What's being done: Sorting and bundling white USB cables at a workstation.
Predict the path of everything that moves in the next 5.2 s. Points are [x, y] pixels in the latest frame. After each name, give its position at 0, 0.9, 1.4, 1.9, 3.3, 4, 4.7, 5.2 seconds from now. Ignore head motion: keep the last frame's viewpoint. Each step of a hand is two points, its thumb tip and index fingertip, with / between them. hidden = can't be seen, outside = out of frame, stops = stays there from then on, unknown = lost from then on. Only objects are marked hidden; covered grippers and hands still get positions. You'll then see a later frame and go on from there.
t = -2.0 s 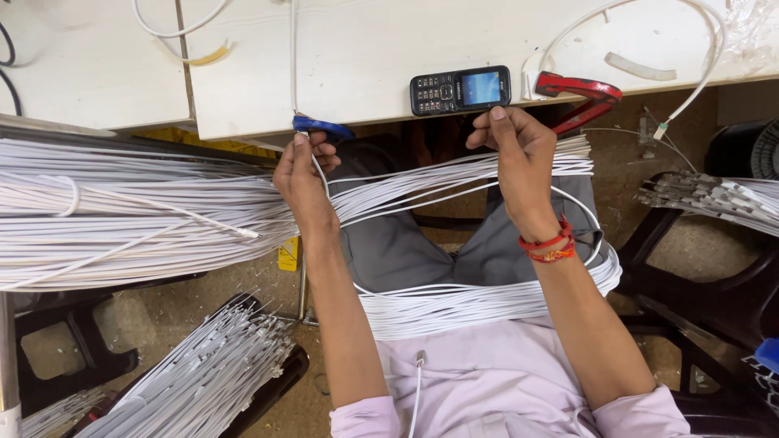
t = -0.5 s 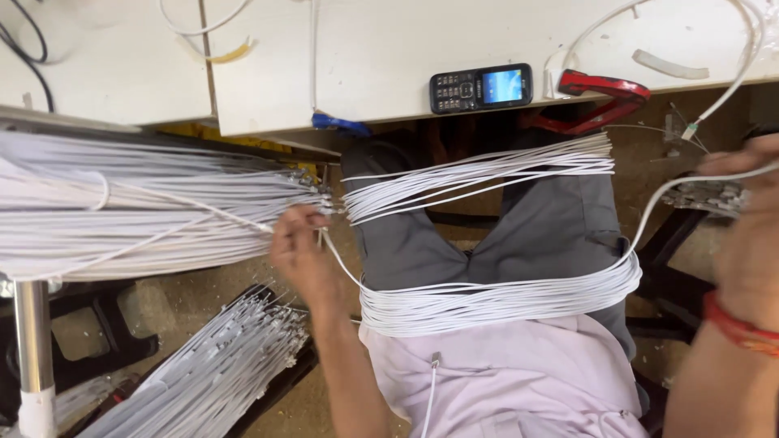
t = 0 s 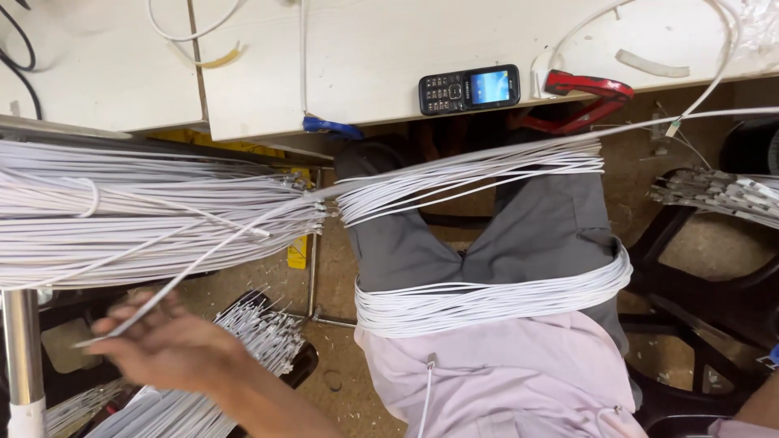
white USB cable: hidden hidden [480, 285] [489, 324] [534, 275] [514, 277] [511, 281] [502, 280]
left hand: [90, 351]/[124, 322] [362, 263]/[355, 250] [433, 296]/[439, 288] [344, 340]/[357, 336] [209, 365]/[217, 360] [306, 225]/[320, 225] [320, 170]/[346, 175] [318, 146]/[343, 149]

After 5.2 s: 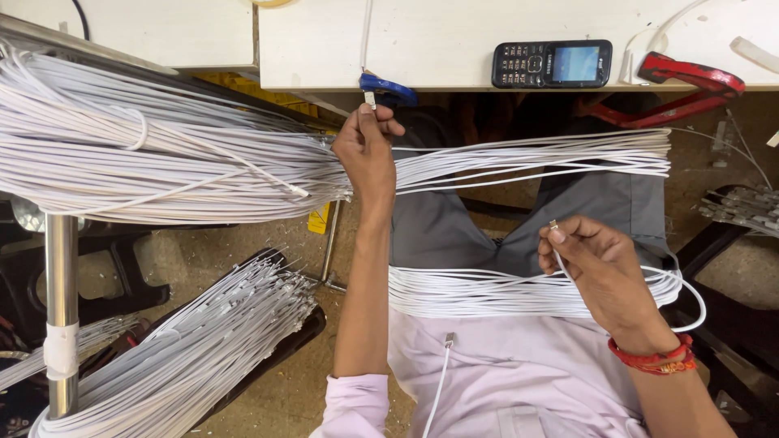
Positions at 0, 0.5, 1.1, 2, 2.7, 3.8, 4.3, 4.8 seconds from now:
white USB cable: [542, 279] [540, 274] [564, 265] stops
left hand: [367, 105]/[391, 114] [367, 95]/[393, 108] [364, 93]/[390, 105] [363, 93]/[389, 105] [362, 99]/[381, 97] [360, 103]/[378, 105] [359, 103]/[380, 108] [355, 95]/[379, 99]
right hand: [558, 235]/[545, 239] [556, 223]/[548, 230] [585, 105]/[578, 117] [591, 86]/[576, 100] [577, 105]/[564, 108] [582, 98]/[565, 111] [592, 94]/[561, 111] [601, 92]/[561, 105]

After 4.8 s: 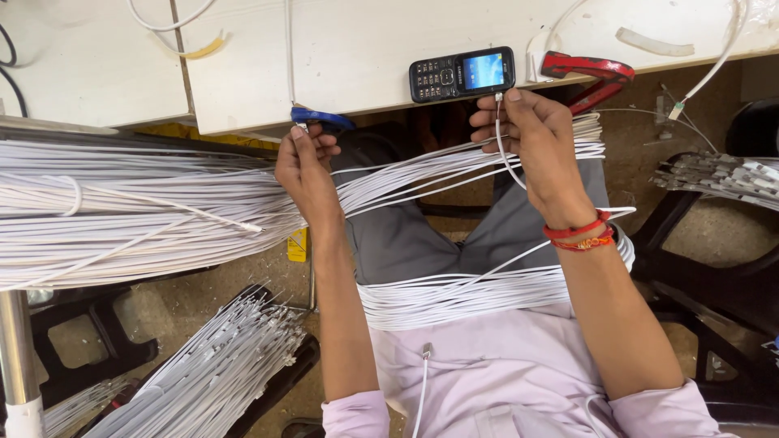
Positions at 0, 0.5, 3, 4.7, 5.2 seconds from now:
white USB cable: hidden hidden hidden [514, 245] [537, 267]
left hand: [295, 128]/[320, 128] [296, 128]/[323, 129] [289, 293]/[313, 288] [212, 337]/[225, 336] [226, 290]/[242, 290]
right hand: [513, 90]/[484, 107] [511, 90]/[482, 106] [713, 65]/[709, 63] [760, 200]/[752, 199] unknown

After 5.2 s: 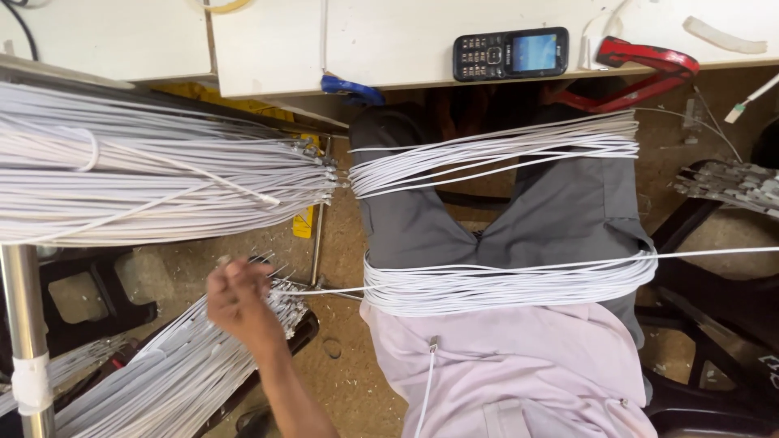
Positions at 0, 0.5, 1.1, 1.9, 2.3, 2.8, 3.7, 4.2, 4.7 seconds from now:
white USB cable: [554, 265] [536, 261] [522, 267] [527, 265] [530, 259] [525, 260] [534, 268] stops
left hand: [231, 261]/[247, 263] [347, 176]/[355, 169] [337, 104]/[351, 106] [333, 87]/[345, 91] [333, 86]/[348, 94] [331, 86]/[347, 97] [328, 94]/[348, 97] [333, 106]/[345, 100] [326, 95]/[347, 98]

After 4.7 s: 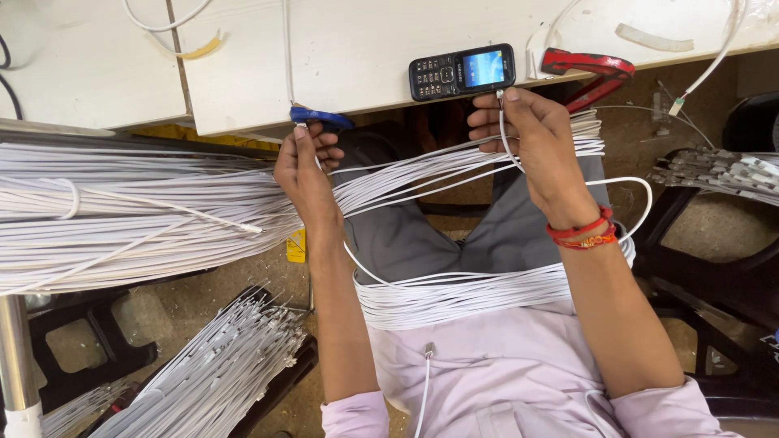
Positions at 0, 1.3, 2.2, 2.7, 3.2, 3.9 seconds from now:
white USB cable: [511, 273] [510, 271] [509, 271] [482, 215] [499, 132] hidden
left hand: [300, 128]/[321, 128] [297, 123]/[322, 125] [304, 134]/[326, 142] [27, 348]/[63, 331] [250, 303]/[261, 295] [431, 286]/[446, 278]
right hand: [511, 90]/[480, 104] [499, 85]/[475, 106] [567, 121]/[539, 138] unknown

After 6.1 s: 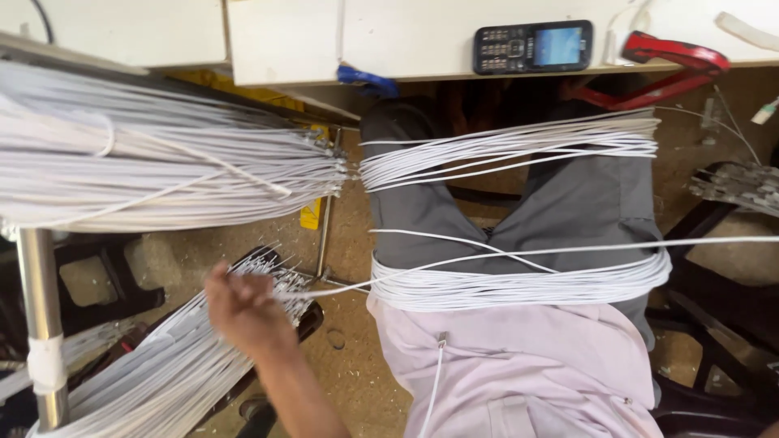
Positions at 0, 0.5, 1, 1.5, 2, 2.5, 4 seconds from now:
white USB cable: [542, 252] [549, 268] [517, 271] [516, 270] [544, 269] [543, 267] [548, 270]
left hand: [213, 279]/[230, 272] [359, 152]/[384, 160] [352, 102]/[379, 115] [348, 90]/[373, 101] [346, 86]/[372, 102] stops

